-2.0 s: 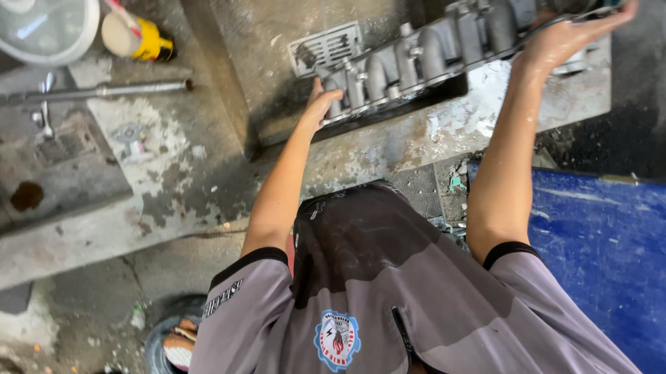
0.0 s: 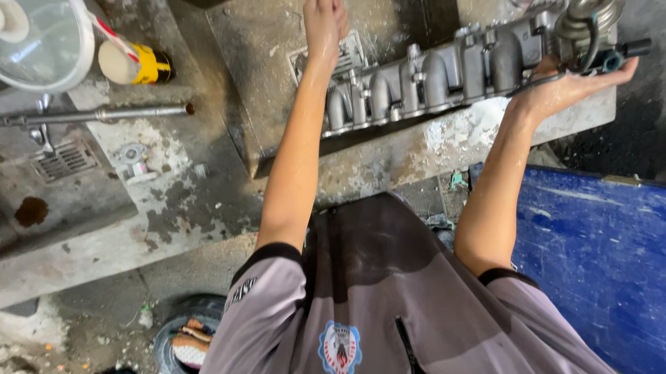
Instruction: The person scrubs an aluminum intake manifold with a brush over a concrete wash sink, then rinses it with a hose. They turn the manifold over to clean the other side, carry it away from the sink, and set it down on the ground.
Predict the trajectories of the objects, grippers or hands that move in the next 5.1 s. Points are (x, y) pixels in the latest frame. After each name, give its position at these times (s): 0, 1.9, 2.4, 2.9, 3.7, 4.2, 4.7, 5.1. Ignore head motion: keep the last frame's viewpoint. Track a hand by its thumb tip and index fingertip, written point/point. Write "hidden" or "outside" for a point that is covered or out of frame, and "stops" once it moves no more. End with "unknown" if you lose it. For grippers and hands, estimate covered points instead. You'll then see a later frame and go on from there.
aluminum intake manifold: (458, 71) outside outside outside (416, 14) outside outside (466, 1)
left hand: (336, 3)/outside outside outside outside (215, 0)/outside outside outside outside

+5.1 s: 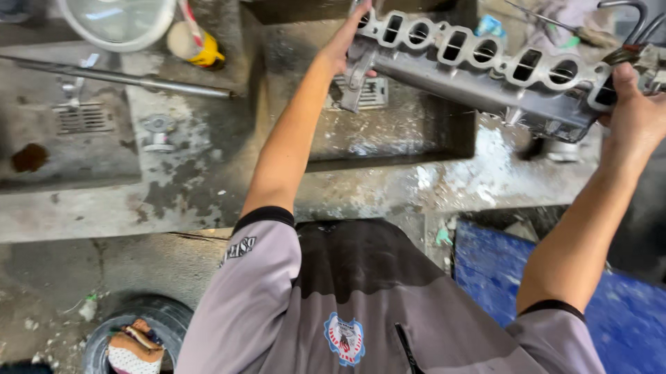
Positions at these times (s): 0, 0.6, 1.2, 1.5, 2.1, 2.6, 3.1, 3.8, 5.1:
aluminum intake manifold: (484, 73) (478, 75) (495, 78) (482, 68) (477, 85) (482, 76) (490, 67) (453, 69) (451, 62)
left hand: outside/(386, 11) outside/(385, 4) outside outside/(397, 4) (386, 2)/(394, 17) (405, 4)/(399, 3) outside (380, 19)/(359, 1) outside
right hand: (620, 65)/(642, 58) (633, 69)/(644, 62) (655, 86)/outside (638, 78)/(665, 72) (622, 91)/(632, 94) (626, 85)/(639, 89) (648, 78)/(661, 75) (579, 69)/(581, 74) (579, 52)/(586, 56)

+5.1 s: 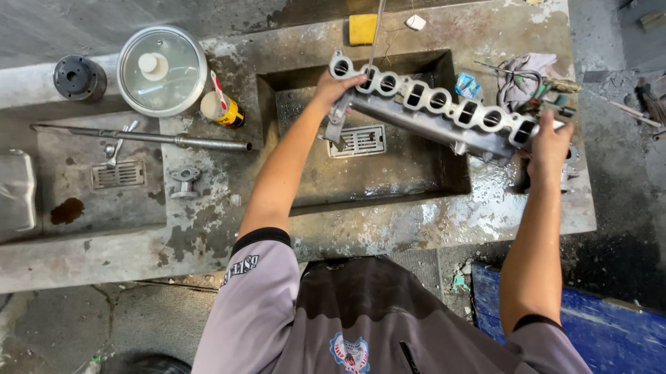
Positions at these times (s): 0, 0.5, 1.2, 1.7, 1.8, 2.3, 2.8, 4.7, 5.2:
aluminum intake manifold: (437, 114) (375, 101) (350, 109) (391, 102) (398, 100) (424, 96) (389, 90) hidden (365, 95)
left hand: (375, 70)/(363, 64) (318, 66)/(292, 51) (293, 77)/(267, 56) (324, 76)/(311, 68) (331, 76)/(319, 69) (349, 76)/(335, 68) (319, 68)/(300, 59) unknown
right hand: (546, 101)/(555, 104) (464, 81)/(470, 87) (433, 88)/(434, 96) (469, 65)/(480, 79) (474, 63)/(485, 80) (512, 60)/(534, 60) (471, 54)/(491, 57) unknown

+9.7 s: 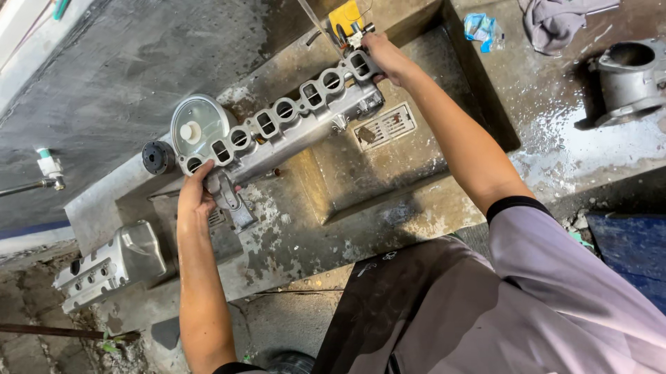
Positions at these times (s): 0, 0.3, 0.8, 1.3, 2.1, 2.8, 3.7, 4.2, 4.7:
aluminum intake manifold: (287, 125) (294, 127) (292, 125) (292, 124) (290, 128) (293, 133) (345, 101) (433, 51) (492, 21)
left hand: (210, 163)/(211, 158) (218, 164)/(213, 154) (219, 167)/(213, 160) (218, 165)/(215, 159) (224, 171)/(225, 167) (223, 184)/(223, 177) (285, 157)/(279, 141) (365, 97)/(374, 98) (361, 35)/(383, 41)
right hand: (354, 35)/(360, 38) (360, 57)/(367, 46) (361, 55)/(363, 43) (352, 47)/(355, 46) (344, 51)/(344, 43) (340, 58)/(344, 51) (404, 14)/(413, 3) outside outside

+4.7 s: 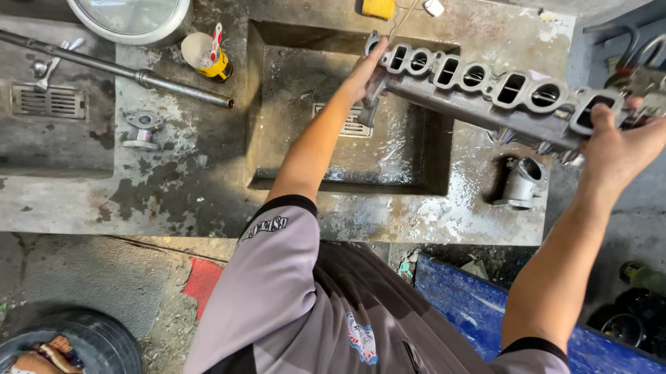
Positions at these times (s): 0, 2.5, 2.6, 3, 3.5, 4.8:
aluminum intake manifold: (487, 96) (307, 154) (305, 163) (307, 185) (300, 198) (294, 212)
left hand: (392, 26)/(396, 45) (214, 171)/(150, 128) (215, 184)/(154, 148) (218, 210)/(157, 178) (215, 219)/(175, 182) (211, 222)/(180, 188)

